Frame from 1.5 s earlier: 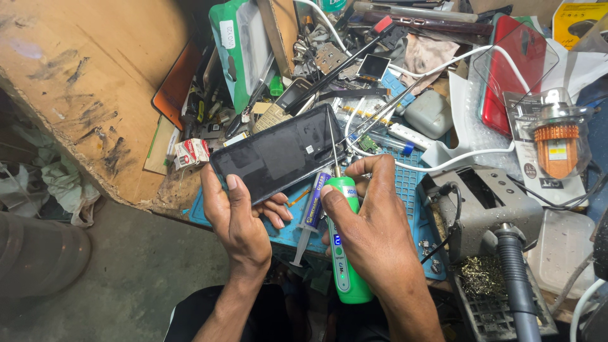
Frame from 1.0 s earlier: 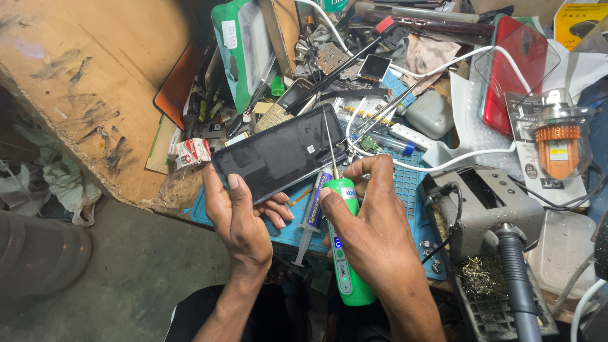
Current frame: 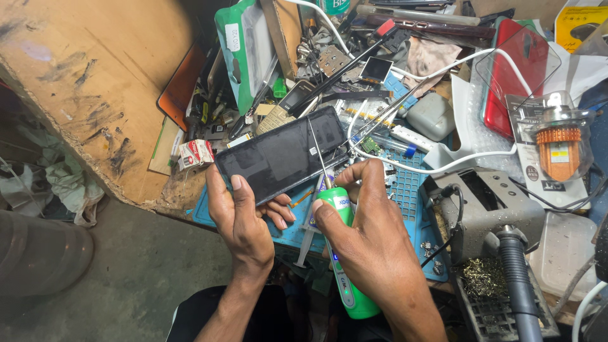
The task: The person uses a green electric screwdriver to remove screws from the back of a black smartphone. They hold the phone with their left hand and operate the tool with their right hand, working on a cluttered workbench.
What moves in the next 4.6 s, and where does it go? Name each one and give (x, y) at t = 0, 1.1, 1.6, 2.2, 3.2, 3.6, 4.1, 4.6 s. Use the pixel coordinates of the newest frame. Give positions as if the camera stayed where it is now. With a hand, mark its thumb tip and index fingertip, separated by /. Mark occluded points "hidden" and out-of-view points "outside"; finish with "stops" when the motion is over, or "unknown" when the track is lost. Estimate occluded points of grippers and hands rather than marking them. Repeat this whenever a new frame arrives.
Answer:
green electric screwdriver: (348, 252) (349, 251) (343, 261) (343, 261) (327, 275) (336, 265) (338, 260) (339, 260)
right hand: (315, 200)/(345, 181) (319, 204)/(346, 178) (308, 215)/(334, 190) (309, 216)/(333, 193) (289, 232)/(314, 203) (306, 221)/(331, 198) (308, 211)/(336, 184) (307, 212)/(335, 185)

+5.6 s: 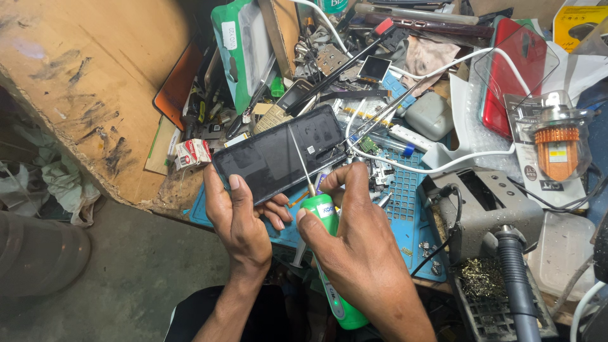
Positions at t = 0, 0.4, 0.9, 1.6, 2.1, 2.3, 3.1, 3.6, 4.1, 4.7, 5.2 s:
black smartphone back cover: (279, 156) (279, 155) (280, 155) (280, 155) (280, 156) (279, 156) (284, 154) (289, 160) (285, 157) (283, 135) (288, 131)
green electric screwdriver: (334, 260) (336, 259) (337, 258) (334, 261) (335, 261) (338, 258) (329, 268) (333, 277) (336, 274) (313, 254) (330, 246)
left hand: (231, 173)/(236, 150) (230, 173)/(236, 150) (231, 171)/(236, 150) (231, 172)/(226, 145) (231, 173)/(235, 150) (231, 174)/(230, 147) (246, 168)/(241, 161) (229, 168)/(240, 170) (209, 168)/(225, 175) (202, 172)/(219, 182) (176, 171)/(191, 179)
right hand: (300, 209)/(329, 183) (303, 211)/(332, 182) (304, 210)/(333, 183) (299, 207)/(329, 183) (303, 211)/(330, 184) (307, 209)/(335, 188) (283, 241)/(310, 197) (288, 261)/(306, 207) (295, 256)/(310, 203) (281, 216)/(289, 158) (297, 211)/(301, 153)

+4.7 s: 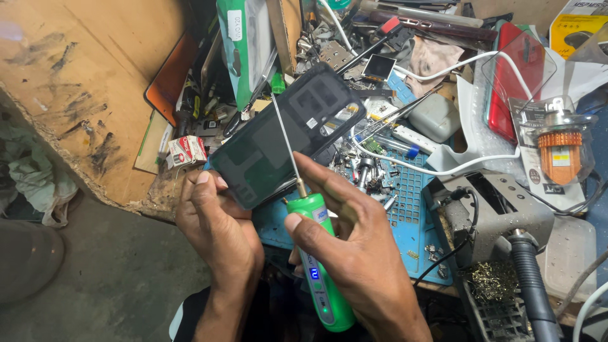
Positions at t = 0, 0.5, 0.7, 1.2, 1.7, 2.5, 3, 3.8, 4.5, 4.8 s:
black smartphone back cover: (287, 136) (295, 133) (289, 139) (291, 140) (301, 136) (294, 150) (245, 124) (240, 123) (238, 133) (260, 138)
green electric screwdriver: (321, 261) (339, 254) (339, 255) (344, 254) (348, 250) (348, 247) (348, 259) (349, 271) (354, 250) (320, 266)
left hand: (200, 173)/(217, 184) (169, 171)/(185, 180) (166, 176)/(180, 174) (162, 168)/(191, 183) (210, 169)/(220, 153) (275, 181)/(254, 130) (247, 174)/(221, 128) (245, 175)/(226, 127) (208, 170)/(200, 127) (216, 174)/(225, 134)
right hand: (289, 223)/(293, 160) (306, 218)/(306, 155) (312, 223)/(310, 164) (311, 220)/(309, 159) (323, 211)/(325, 156) (318, 215)/(319, 163) (305, 227)/(314, 183) (307, 237)/(312, 191) (330, 197)/(343, 161) (279, 229)/(284, 176)

